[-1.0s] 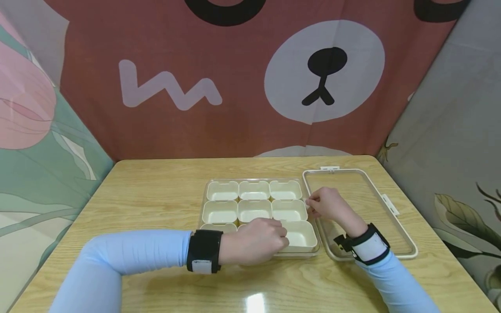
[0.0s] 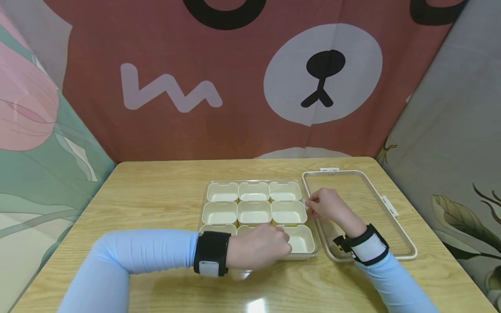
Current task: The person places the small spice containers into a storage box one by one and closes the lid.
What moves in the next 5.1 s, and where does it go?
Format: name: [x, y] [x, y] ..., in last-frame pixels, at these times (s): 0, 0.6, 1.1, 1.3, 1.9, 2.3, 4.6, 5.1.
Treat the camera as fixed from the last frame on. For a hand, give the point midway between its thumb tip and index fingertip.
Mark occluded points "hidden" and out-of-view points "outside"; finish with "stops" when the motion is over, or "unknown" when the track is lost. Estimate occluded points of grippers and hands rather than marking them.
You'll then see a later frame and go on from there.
left hand: [278, 252] [275, 253] [271, 239] [256, 222] [212, 199] [206, 203] stops
right hand: [308, 206] [308, 206] [308, 206] [308, 206] [327, 201] [342, 202] unknown

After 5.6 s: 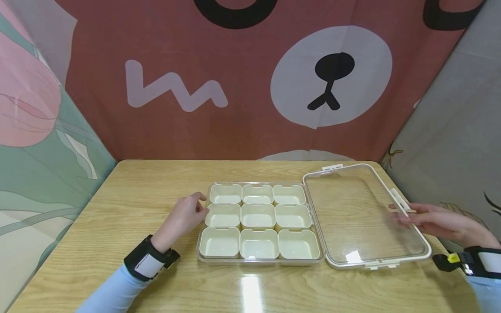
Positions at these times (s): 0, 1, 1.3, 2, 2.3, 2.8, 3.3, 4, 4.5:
clear box lid with white rim and latches: [362, 214] [362, 213] [361, 211] [359, 205] [357, 201] [352, 195] [353, 199] [359, 191] [351, 187]
right hand: [404, 214] [412, 218] [410, 218] [403, 213] [403, 206] [397, 204] [403, 202] [411, 193] [402, 185]

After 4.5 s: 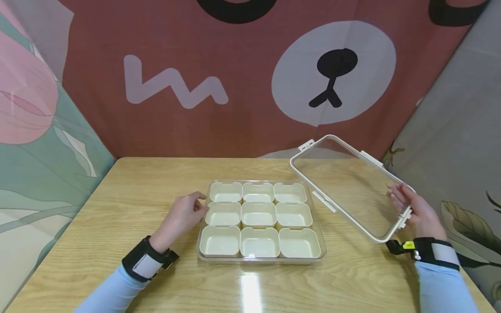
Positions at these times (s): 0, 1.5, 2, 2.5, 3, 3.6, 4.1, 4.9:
clear box lid with white rim and latches: [352, 186] [322, 195] [310, 195] [296, 198] [288, 201] [275, 208] [265, 212] [264, 214]
left hand: [209, 204] [209, 204] [209, 205] [208, 205] [197, 200] [181, 196] stops
right hand: [404, 184] [368, 176] [352, 171] [336, 170] [326, 170] [313, 174] [303, 177] [299, 179]

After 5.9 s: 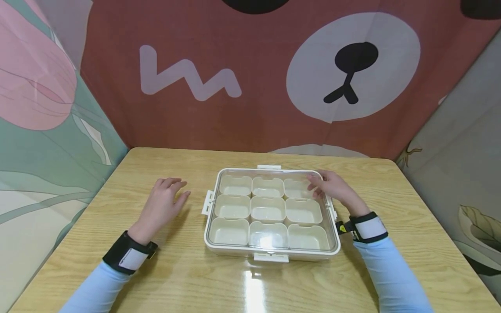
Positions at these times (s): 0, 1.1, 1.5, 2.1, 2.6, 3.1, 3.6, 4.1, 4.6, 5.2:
right hand: [311, 176] [317, 176] [317, 178] [316, 177] [316, 176] [322, 174] [327, 188] [331, 199] [332, 200] [333, 203]

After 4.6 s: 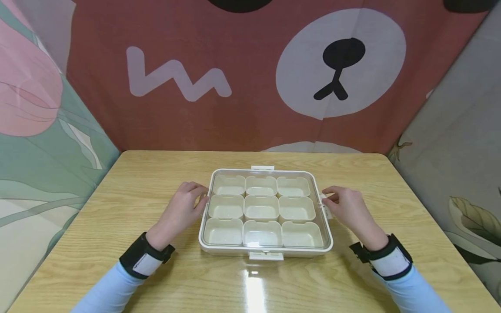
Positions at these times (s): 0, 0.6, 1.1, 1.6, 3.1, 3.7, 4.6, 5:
left hand: [210, 195] [207, 196] [209, 197] [212, 199] [210, 199] [211, 198] [254, 236] [265, 249]
right hand: [325, 197] [325, 199] [323, 201] [322, 202] [321, 201] [325, 194] [282, 173] [268, 172]

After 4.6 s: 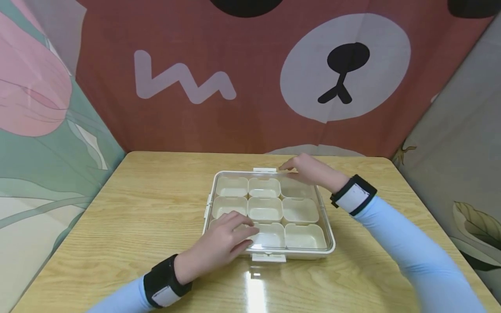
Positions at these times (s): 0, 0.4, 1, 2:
left hand: [257, 238] [268, 251] [274, 257] unknown
right hand: [285, 175] [272, 174] [263, 178] unknown

